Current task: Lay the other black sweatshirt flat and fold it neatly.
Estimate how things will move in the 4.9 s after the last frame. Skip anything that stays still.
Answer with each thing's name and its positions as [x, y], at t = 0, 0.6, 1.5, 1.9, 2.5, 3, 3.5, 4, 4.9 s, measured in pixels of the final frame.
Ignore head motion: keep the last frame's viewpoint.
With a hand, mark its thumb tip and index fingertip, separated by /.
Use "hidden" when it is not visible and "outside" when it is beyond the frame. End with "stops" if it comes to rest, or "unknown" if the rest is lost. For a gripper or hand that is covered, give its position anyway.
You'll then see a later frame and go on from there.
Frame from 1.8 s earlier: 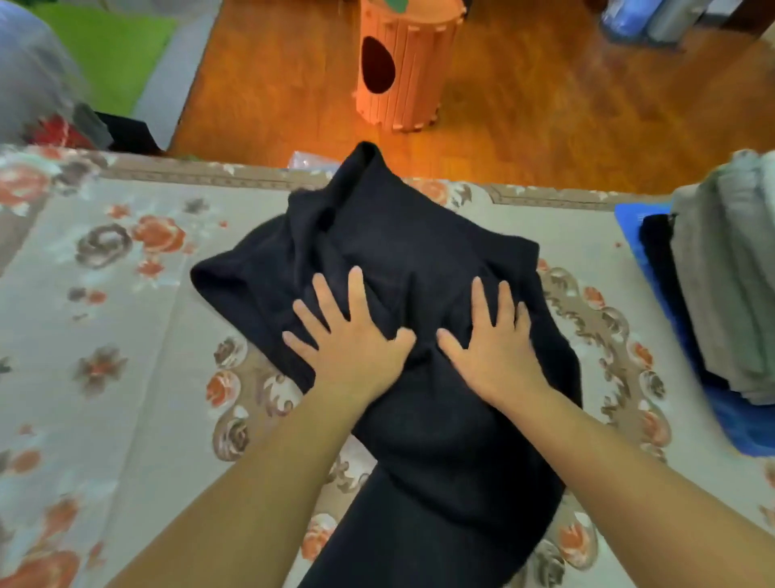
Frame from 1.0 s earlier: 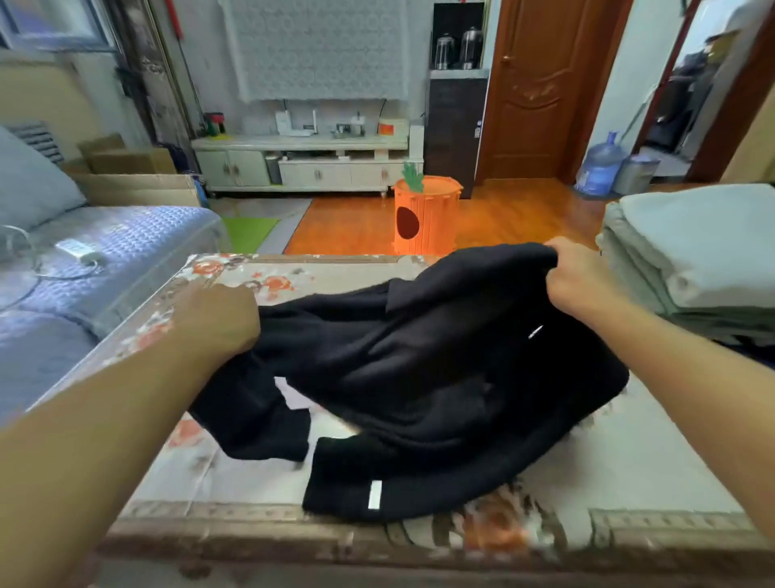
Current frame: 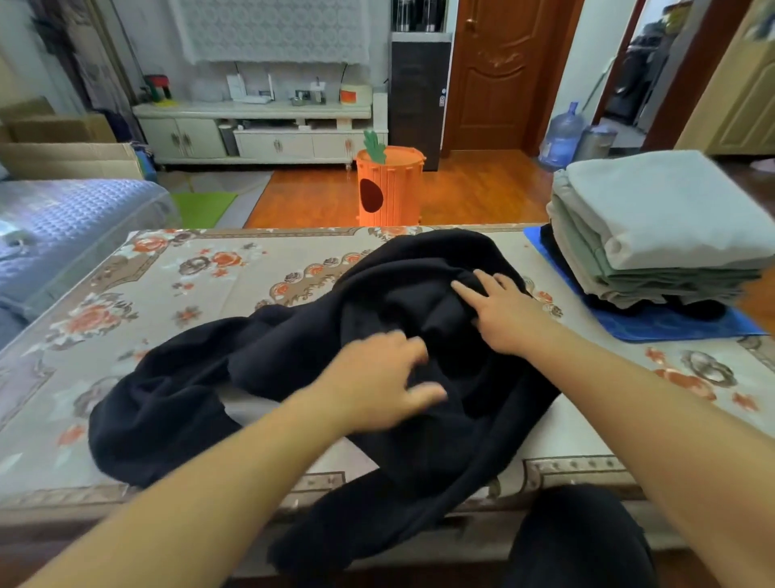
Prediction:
black hooded sweatshirt: [387, 358] [399, 327] [412, 355] [381, 274] [384, 376] [401, 385] [388, 378] [389, 365] [329, 331]
left hand: [438, 384]/[422, 353] [288, 256]/[321, 256] [267, 368]/[277, 353] [126, 159]/[138, 160] [141, 449]/[177, 443] [332, 361]/[342, 351] [367, 388]/[346, 395] [302, 303]/[290, 287] [184, 334]/[150, 336]
right hand: [474, 316]/[456, 278] [534, 298]/[497, 255] [618, 301]/[611, 296] [639, 161]/[627, 154] [636, 388]/[640, 404] [456, 273]/[444, 268] [445, 188]/[442, 194] [447, 273]/[462, 247] [365, 294]/[371, 279]

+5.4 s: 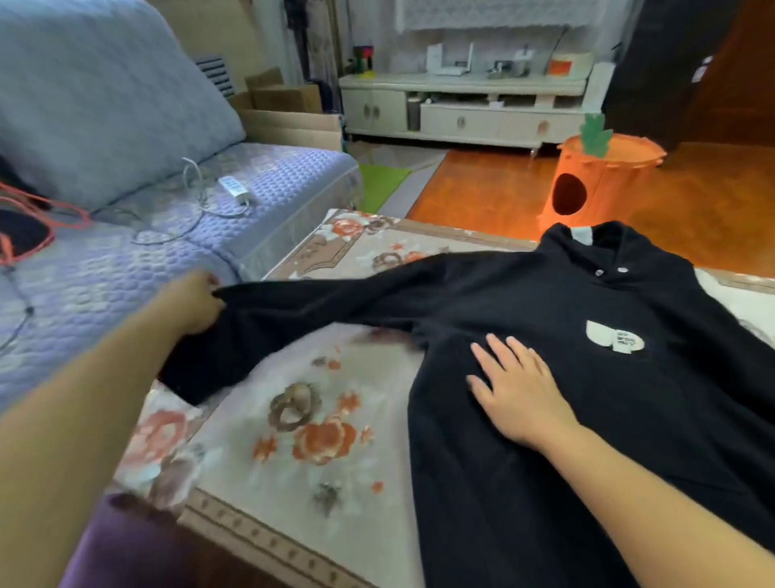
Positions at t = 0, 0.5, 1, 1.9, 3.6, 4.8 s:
black hooded sweatshirt: [581, 418] [544, 400] [524, 363] [496, 344] [666, 533] [601, 401]
left hand: [226, 307]/[217, 297] [247, 336]/[248, 330] [275, 281]/[257, 280] [216, 307]/[201, 298] [514, 539]/[495, 535] outside/[772, 410]
right hand: [474, 377]/[477, 344] [444, 304]/[451, 307] [400, 329]/[406, 308] [415, 263]/[432, 236] outside outside

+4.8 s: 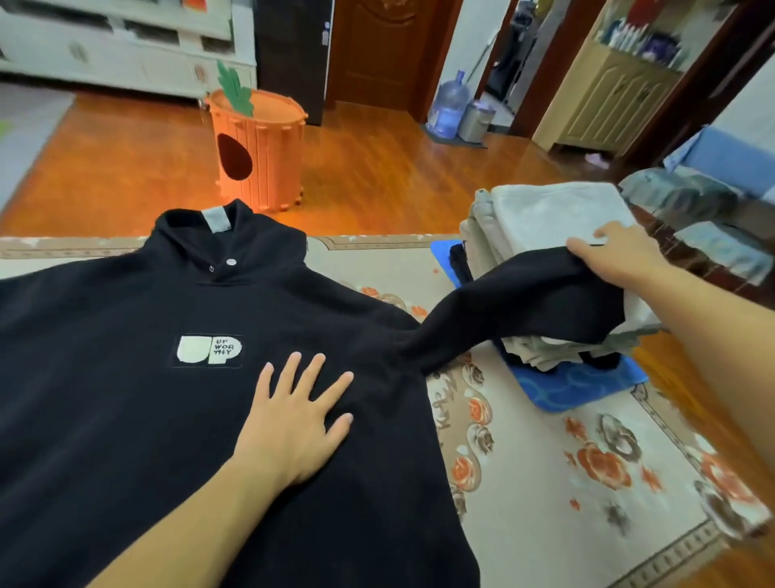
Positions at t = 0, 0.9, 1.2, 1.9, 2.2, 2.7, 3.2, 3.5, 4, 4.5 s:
black hooded sweatshirt: [212, 430] [273, 373] [296, 373] [244, 443] [216, 451] [231, 446] [211, 426] [201, 411] [227, 403] [198, 396]
left hand: [346, 413]/[347, 368] [395, 321]/[383, 305] [369, 286]/[356, 289] [431, 389]/[445, 325] [458, 395]/[445, 349] [192, 442]/[183, 387] [115, 366]/[104, 328] [111, 365]/[100, 322] [113, 362]/[98, 319] [110, 365]/[97, 326]
right hand: [566, 236]/[602, 231] [579, 245]/[597, 234] [664, 222]/[682, 212] [514, 281]/[518, 258] [515, 342]/[497, 307] [397, 338]/[415, 315] [261, 255]/[270, 244] [175, 253]/[196, 238] [262, 237]/[279, 232] [279, 246]/[277, 213]

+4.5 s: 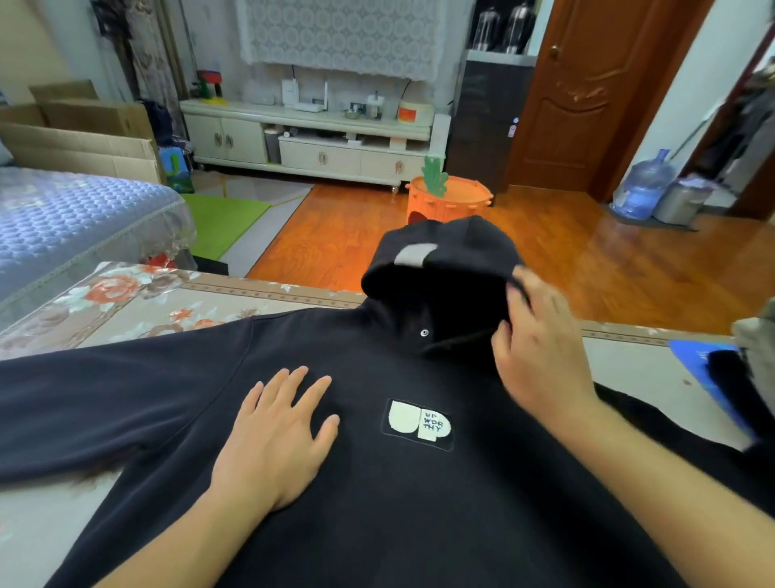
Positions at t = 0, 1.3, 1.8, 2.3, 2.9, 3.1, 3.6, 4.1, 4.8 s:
black hooded sweatshirt: [400, 473] [408, 476] [407, 483] [404, 476] [414, 502] [428, 526] outside outside outside
left hand: [332, 413]/[324, 369] [343, 278]/[380, 232] [340, 384]/[350, 346] [334, 355]/[325, 327] [363, 383]/[342, 321] [361, 391]/[359, 297] [243, 503]/[234, 499] [332, 494]/[296, 414] [325, 436]/[323, 445]
right hand: [510, 320]/[513, 284] [522, 397]/[534, 403] [530, 424]/[512, 385] [440, 283]/[444, 267] [493, 354]/[497, 356] [469, 394]/[469, 389] [602, 513]/[606, 541] [592, 534]/[588, 543] [549, 512]/[544, 495]

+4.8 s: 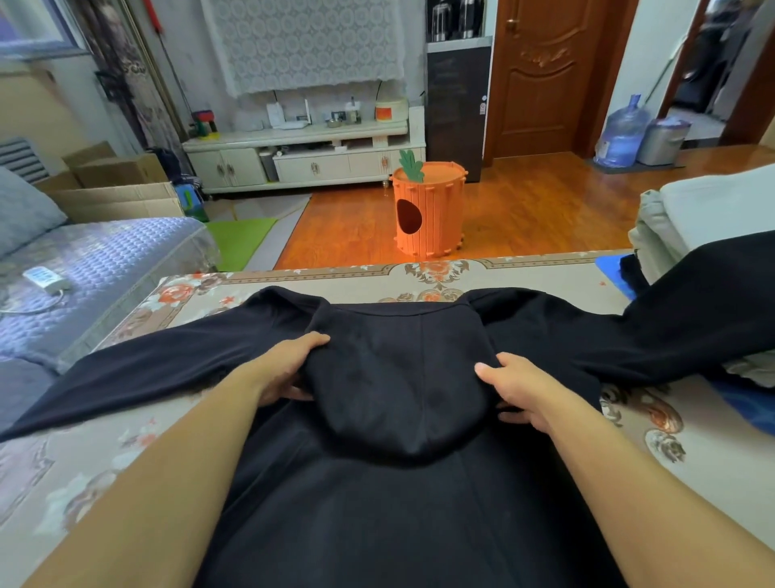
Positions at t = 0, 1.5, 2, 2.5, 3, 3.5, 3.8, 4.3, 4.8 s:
black hooded sweatshirt: [400, 449] [385, 411] [402, 434] [403, 430] [402, 448] [400, 448] [387, 433] [395, 473] [398, 446]
left hand: [331, 338]/[333, 350] [290, 245]/[294, 262] [312, 318]/[311, 335] [335, 334]/[333, 324] [293, 319]/[297, 317] [337, 359]/[333, 357] [307, 331]/[307, 313] [257, 411]/[279, 400] [331, 352]/[335, 360]
right hand: [475, 361]/[480, 360] [469, 258]/[468, 251] [463, 314]/[488, 310] [477, 306]/[483, 293] [488, 309]/[495, 308] [454, 348]/[483, 330] [471, 304]/[467, 282] [539, 401]/[516, 396] [446, 350]/[472, 348]

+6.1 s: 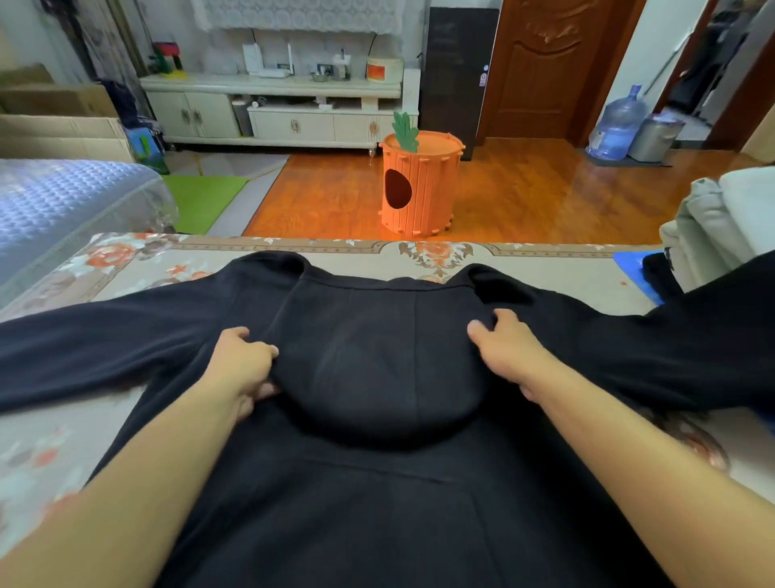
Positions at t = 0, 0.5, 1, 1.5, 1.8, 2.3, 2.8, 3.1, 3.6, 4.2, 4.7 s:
black hooded sweatshirt: [381, 436] [381, 432] [364, 425] [339, 423] [338, 412] [343, 412] [405, 485] [394, 545] [370, 576] [394, 581] outside
left hand: [274, 350]/[248, 329] [376, 327]/[370, 299] [376, 335]/[372, 303] [270, 287]/[265, 274] [246, 274]/[235, 262] [284, 263]/[283, 227] [375, 349]/[366, 316] [232, 470]/[221, 426] [44, 558]/[5, 585] outside outside
right hand: [480, 317]/[493, 304] [403, 299]/[401, 272] [400, 291]/[406, 283] [391, 305]/[405, 290] [390, 306]/[404, 291] [396, 308]/[415, 296] [561, 357]/[567, 328] [623, 498]/[649, 469] [658, 502]/[677, 476] [668, 577]/[679, 523] outside

